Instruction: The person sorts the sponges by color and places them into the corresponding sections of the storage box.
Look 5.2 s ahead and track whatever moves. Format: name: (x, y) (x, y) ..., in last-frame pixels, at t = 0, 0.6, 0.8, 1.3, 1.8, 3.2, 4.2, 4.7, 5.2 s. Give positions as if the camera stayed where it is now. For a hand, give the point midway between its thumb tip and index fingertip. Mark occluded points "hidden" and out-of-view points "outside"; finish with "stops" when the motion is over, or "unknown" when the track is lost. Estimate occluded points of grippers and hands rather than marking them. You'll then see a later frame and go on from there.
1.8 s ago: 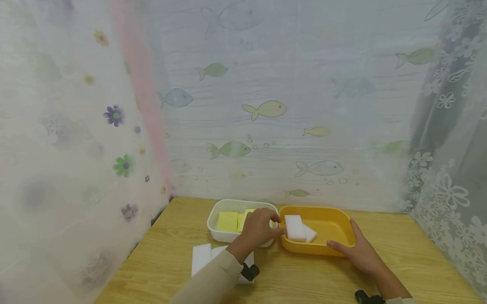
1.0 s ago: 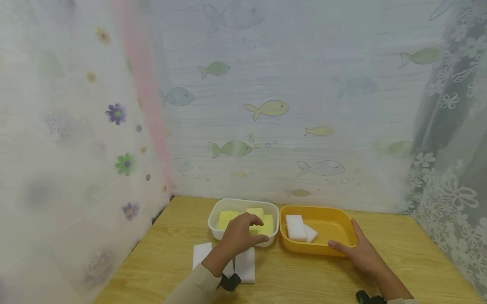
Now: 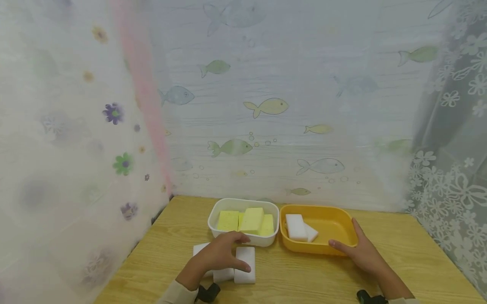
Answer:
white rectangular sponge: (245, 264) (251, 278) (252, 280) (253, 279) (255, 278) (268, 275) (289, 255) (297, 241) (305, 229)
left hand: (249, 254) (252, 270) (251, 273) (245, 274) (248, 273) (260, 271) (281, 251) (290, 238) (297, 228)

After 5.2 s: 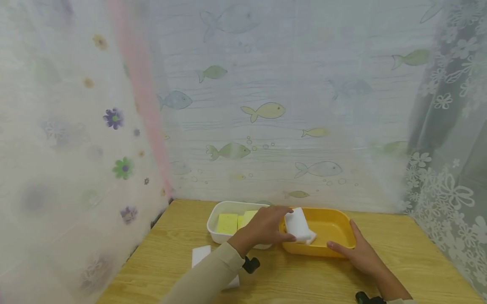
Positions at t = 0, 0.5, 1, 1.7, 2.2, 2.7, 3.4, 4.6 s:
white rectangular sponge: (298, 225) (306, 221) (314, 223) (315, 227) stops
left hand: (293, 225) (300, 223) (308, 224) (309, 227) (307, 231) (307, 228) (285, 224) (223, 241)

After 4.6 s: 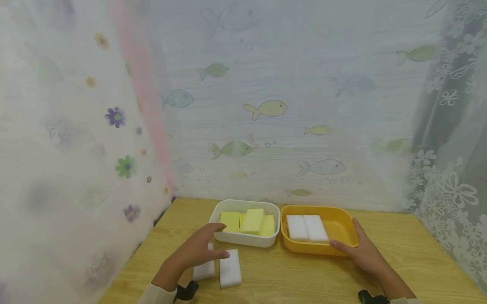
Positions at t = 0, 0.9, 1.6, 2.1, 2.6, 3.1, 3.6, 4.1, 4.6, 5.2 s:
white rectangular sponge: (204, 269) (204, 269) (203, 259) (202, 259) (205, 260) (209, 256) (217, 253) (230, 246) (247, 239) (268, 229)
left hand: (225, 239) (198, 254) (197, 255) (197, 254) (200, 256) (202, 253) (211, 249) (223, 244) (239, 236) (260, 229)

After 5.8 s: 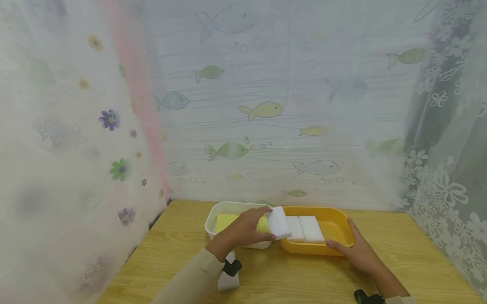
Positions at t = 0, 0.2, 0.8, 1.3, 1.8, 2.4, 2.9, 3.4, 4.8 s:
white rectangular sponge: (279, 222) (285, 219) (306, 217) (326, 216) (331, 220) (333, 226) (326, 226) (328, 227) (334, 233)
left hand: (272, 223) (279, 221) (300, 219) (319, 217) (324, 218) (325, 216) (322, 220) (326, 230) (313, 230)

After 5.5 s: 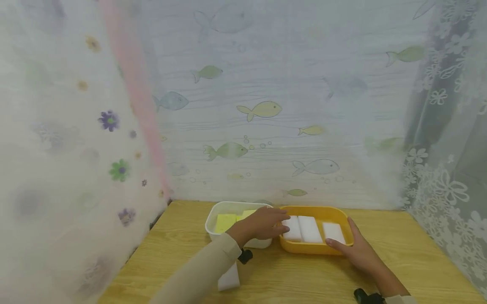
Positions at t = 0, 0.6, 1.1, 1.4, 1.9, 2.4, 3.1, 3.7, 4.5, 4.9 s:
white rectangular sponge: (229, 278) (229, 278) (229, 278) (229, 278) (229, 278) (223, 264) (235, 265) (253, 259) (275, 242) (283, 229)
left hand: (287, 223) (259, 227) (239, 239) (233, 250) (225, 264) (223, 268) (234, 268) (250, 259) (270, 238) (277, 227)

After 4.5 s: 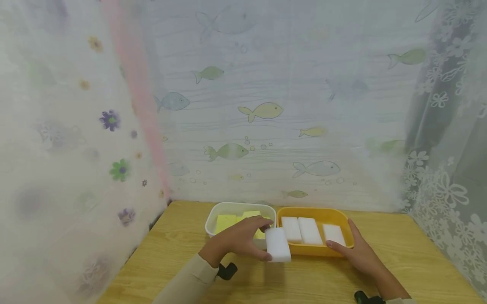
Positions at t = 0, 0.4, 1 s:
white rectangular sponge: (278, 244) (284, 231) (293, 224)
left hand: (271, 239) (278, 228) (285, 222)

